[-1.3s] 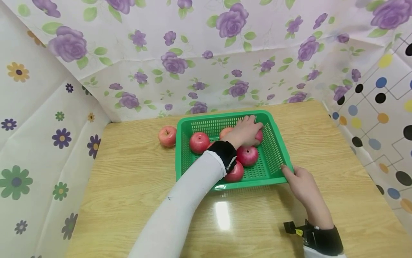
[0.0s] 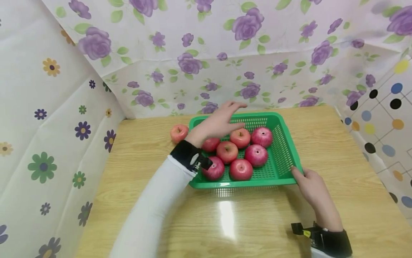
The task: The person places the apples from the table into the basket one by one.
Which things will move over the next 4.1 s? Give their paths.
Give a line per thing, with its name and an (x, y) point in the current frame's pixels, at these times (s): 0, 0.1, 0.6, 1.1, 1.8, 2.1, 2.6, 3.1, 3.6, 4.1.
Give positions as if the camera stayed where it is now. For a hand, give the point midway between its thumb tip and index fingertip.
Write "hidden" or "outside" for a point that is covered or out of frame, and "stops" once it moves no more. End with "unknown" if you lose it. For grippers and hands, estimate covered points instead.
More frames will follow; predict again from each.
light red apple: (180, 134) (180, 134) (180, 134) (180, 134) (181, 132) (182, 132) (182, 133) (177, 134) (172, 130) (184, 123)
left hand: (243, 116) (235, 114) (182, 121) (177, 131) (187, 131) (186, 132) (187, 133) (181, 133) (176, 125) (189, 120)

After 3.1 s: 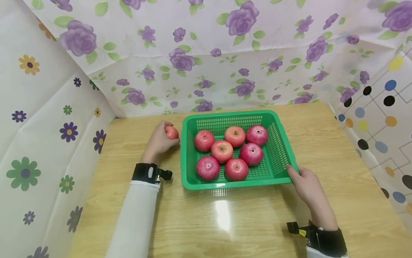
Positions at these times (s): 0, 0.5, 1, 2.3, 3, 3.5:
light red apple: (170, 133) (165, 129) (177, 123) (262, 163) (276, 165) (274, 166)
left hand: (174, 133) (169, 124) (182, 119) (263, 164) (278, 165) (278, 162)

